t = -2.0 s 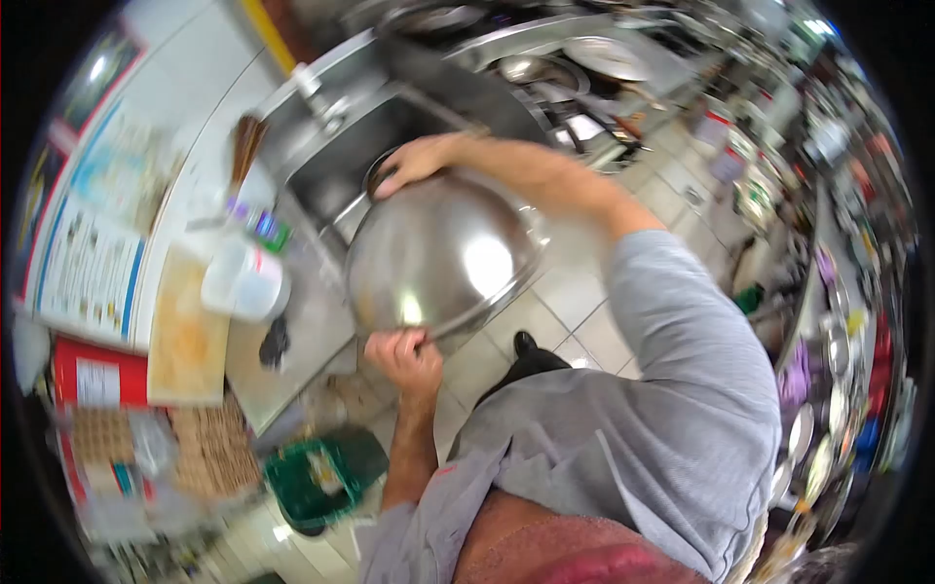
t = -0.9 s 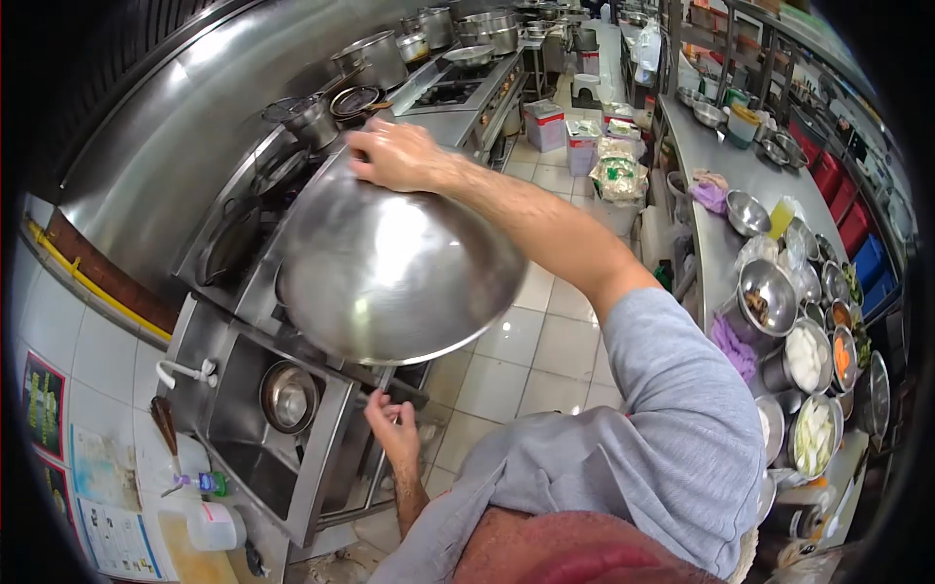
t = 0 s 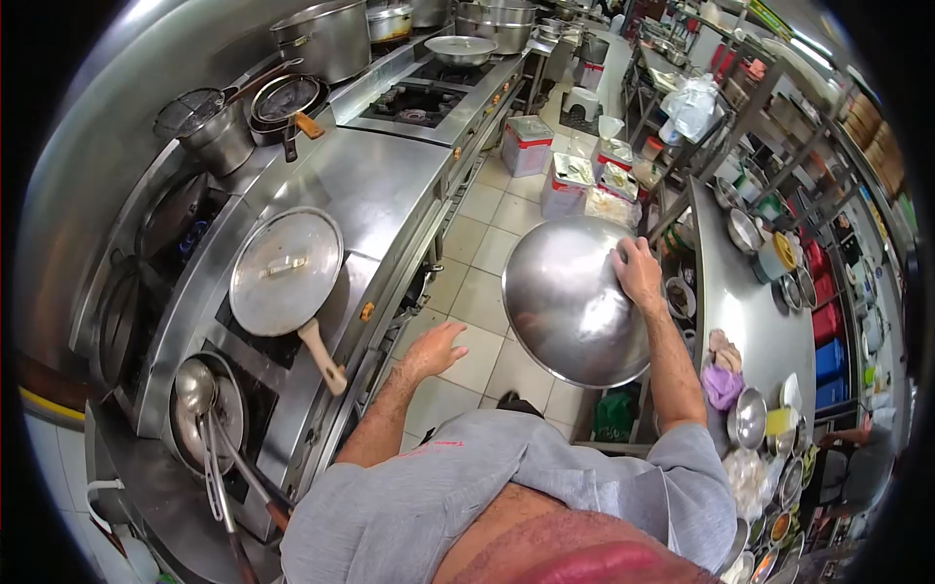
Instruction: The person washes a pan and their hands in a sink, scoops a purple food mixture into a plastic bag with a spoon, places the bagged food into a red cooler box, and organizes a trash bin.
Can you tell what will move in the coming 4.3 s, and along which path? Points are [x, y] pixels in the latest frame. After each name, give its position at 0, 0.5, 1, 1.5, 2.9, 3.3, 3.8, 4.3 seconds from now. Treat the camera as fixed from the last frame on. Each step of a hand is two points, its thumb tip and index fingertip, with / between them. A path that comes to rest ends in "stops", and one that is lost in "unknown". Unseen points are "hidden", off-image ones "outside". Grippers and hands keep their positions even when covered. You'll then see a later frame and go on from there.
large steel bowl: [577, 302] [549, 170] [460, 104] [422, 100] [411, 103] stops
white faucet handle: hidden hidden hidden hidden hidden hidden [130, 512] [126, 477]
left hand: [463, 353]/[459, 331] [485, 236]/[476, 226] [465, 159]/[457, 156] [485, 274]/[480, 287] [546, 500]/[551, 501] outside outside outside
right hand: [614, 252]/[622, 249] [560, 118]/[563, 116] [464, 59]/[467, 56] [415, 61]/[414, 57] [216, 489]/[210, 488] outside [129, 554]/[130, 551] [216, 497]/[215, 484]

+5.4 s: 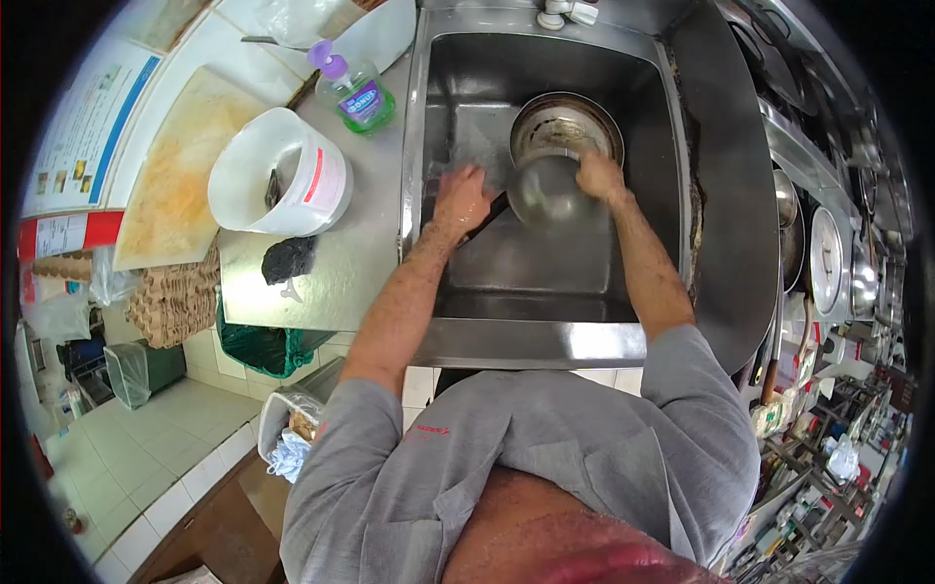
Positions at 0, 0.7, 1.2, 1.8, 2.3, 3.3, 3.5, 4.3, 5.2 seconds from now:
frying pan with black handle: [565, 139] [563, 143] [509, 125] [555, 129] [567, 132] [547, 128] [547, 129] [557, 147] [847, 343]
small steel bowl: [552, 191] [584, 246] [584, 246] [584, 246] [584, 246] [584, 246] [572, 250] [558, 196] [825, 482]
left hand: [490, 193]/[484, 167] [568, 209]/[561, 213] [485, 234]/[479, 221] [531, 228]/[526, 218] [528, 244]/[524, 233] [530, 229]/[523, 219] [526, 229]/[520, 222] [479, 285]/[477, 264] [694, 549]/[713, 530]
right hand: [584, 172]/[575, 157] [596, 139]/[593, 129] outside/[577, 6] [575, 12]/[579, 3] [532, 101]/[533, 101] [607, 194]/[615, 191] [593, 226]/[592, 224] [587, 184]/[590, 176] [794, 500]/[812, 487]

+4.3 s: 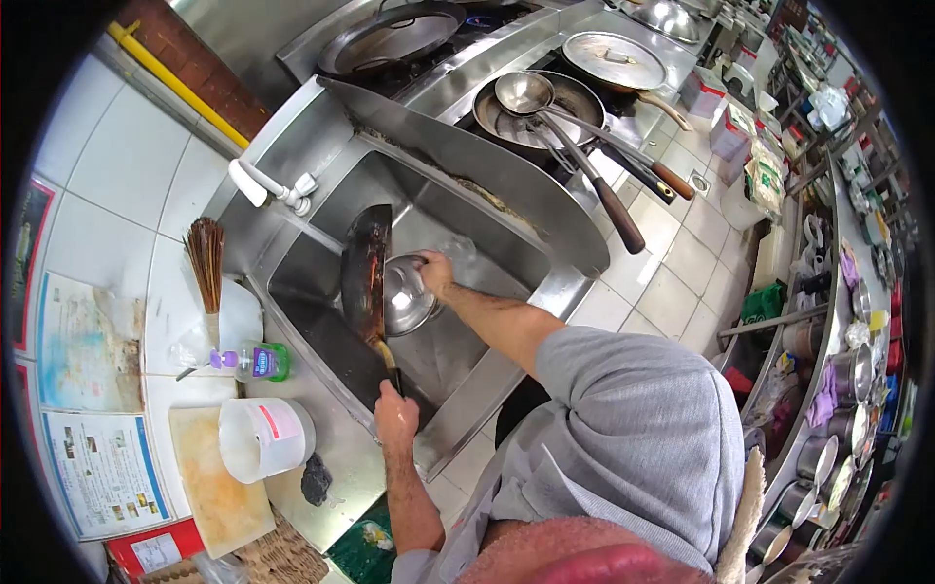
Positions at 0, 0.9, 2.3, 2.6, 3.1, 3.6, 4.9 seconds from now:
frying pan with black handle: [368, 274] [516, 108] [648, 37] stops
small steel bowl: [405, 295] [648, 157] [646, 35] stops
left hand: [404, 395]/[391, 385] [673, 390]/[663, 354] [695, 70]/[682, 65] [739, 66]/[721, 43] [347, 209]/[341, 210] [328, 186]/[324, 193] [568, 48]/[553, 57]
right hand: [416, 266]/[413, 259] [751, 201]/[736, 168] [752, 326]/[752, 322] [748, 298]/[746, 293] [715, 305]/[708, 301] [701, 331]/[696, 334] [727, 443]/[728, 442]

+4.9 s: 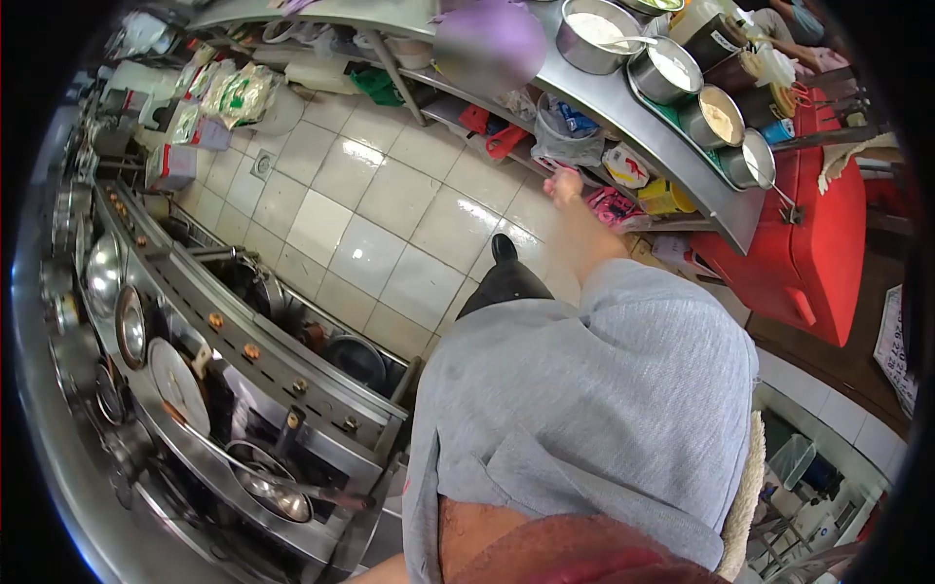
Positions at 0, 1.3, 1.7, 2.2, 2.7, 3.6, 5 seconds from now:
white tub with plastic bag: [565, 128] [556, 146] [512, 157] [319, 79] outside outside outside
blue packet: [570, 117] [560, 145] [520, 145] [324, 60] outside outside outside
left hand: [261, 568]/[264, 559] [300, 198]/[298, 196] [295, 194]/[293, 192] [232, 126]/[231, 124] [215, 87]/[215, 88] outside outside
right hand: [557, 173]/[556, 168] [580, 160]/[583, 158] [542, 175]/[541, 166] [358, 82]/[354, 73] outside outside outside

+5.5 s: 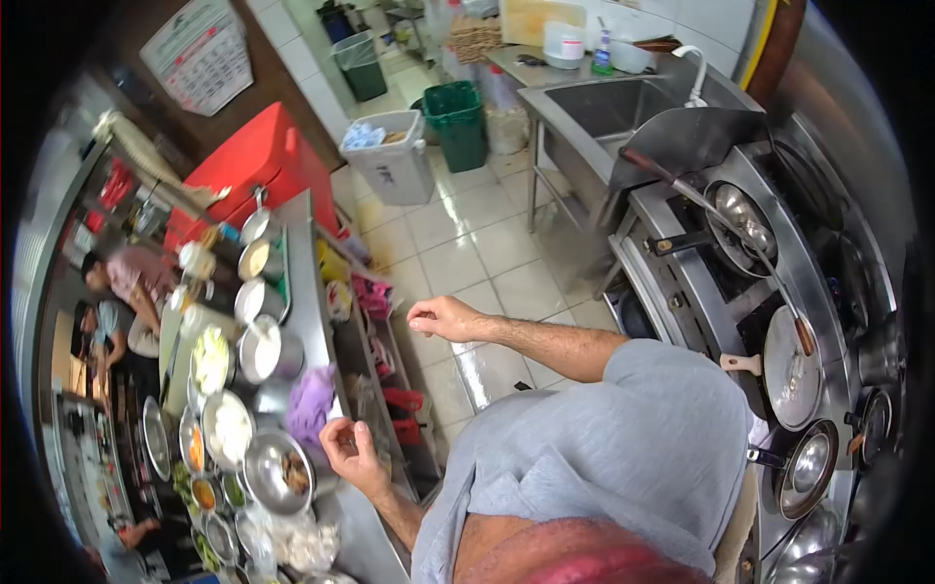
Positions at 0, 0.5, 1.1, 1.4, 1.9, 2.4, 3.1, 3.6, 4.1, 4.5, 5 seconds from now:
metal spoon: hidden hidden hidden hidden hidden [625, 15] [645, 108] [615, 82] [590, 44] [641, 87] [651, 111]
left hand: [356, 425]/[343, 423] [401, 150]/[394, 144] [577, 31]/[578, 28] [617, 28]/[617, 28] [617, 39]/[614, 39] [617, 9]/[616, 10] [641, 106]/[639, 110] [617, 29]/[620, 28] [612, 32]/[613, 35] [639, 79]/[637, 84] [646, 110]/[645, 115]
right hand: [414, 326]/[414, 325] [517, 102]/[516, 102] [688, 99]/[692, 106] [698, 94]/[693, 103] [700, 102]/[702, 107] [672, 83]/[675, 92] [657, 102]/[657, 102] [625, 69]/[626, 69] [597, 33]/[598, 31] [655, 83]/[651, 84] [662, 106]/[661, 105]

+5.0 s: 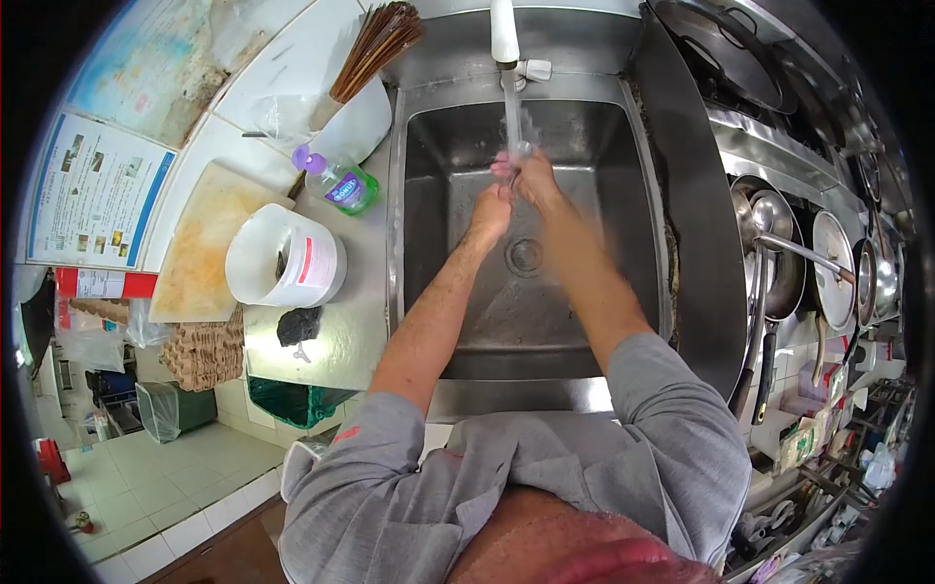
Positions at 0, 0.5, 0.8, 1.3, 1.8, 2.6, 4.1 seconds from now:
white faucet handle: [538, 70] [538, 70] [538, 70] [538, 70] [537, 69] [609, 127] hidden
metal spoon: [511, 178] [525, 198] [524, 200] [515, 205] [522, 177] [555, 288] [775, 580]
left hand: [507, 188]/[510, 193] [521, 142]/[524, 136] [527, 135]/[526, 140] [510, 179]/[523, 194] [539, 145]/[536, 147] [567, 241]/[571, 190] [807, 527]/[812, 523]
right hand: [513, 150]/[507, 147] [525, 141]/[518, 142] [518, 172]/[513, 176] [513, 164]/[506, 155] [530, 77]/[540, 63] [553, 309]/[548, 317] [783, 573]/[784, 571]

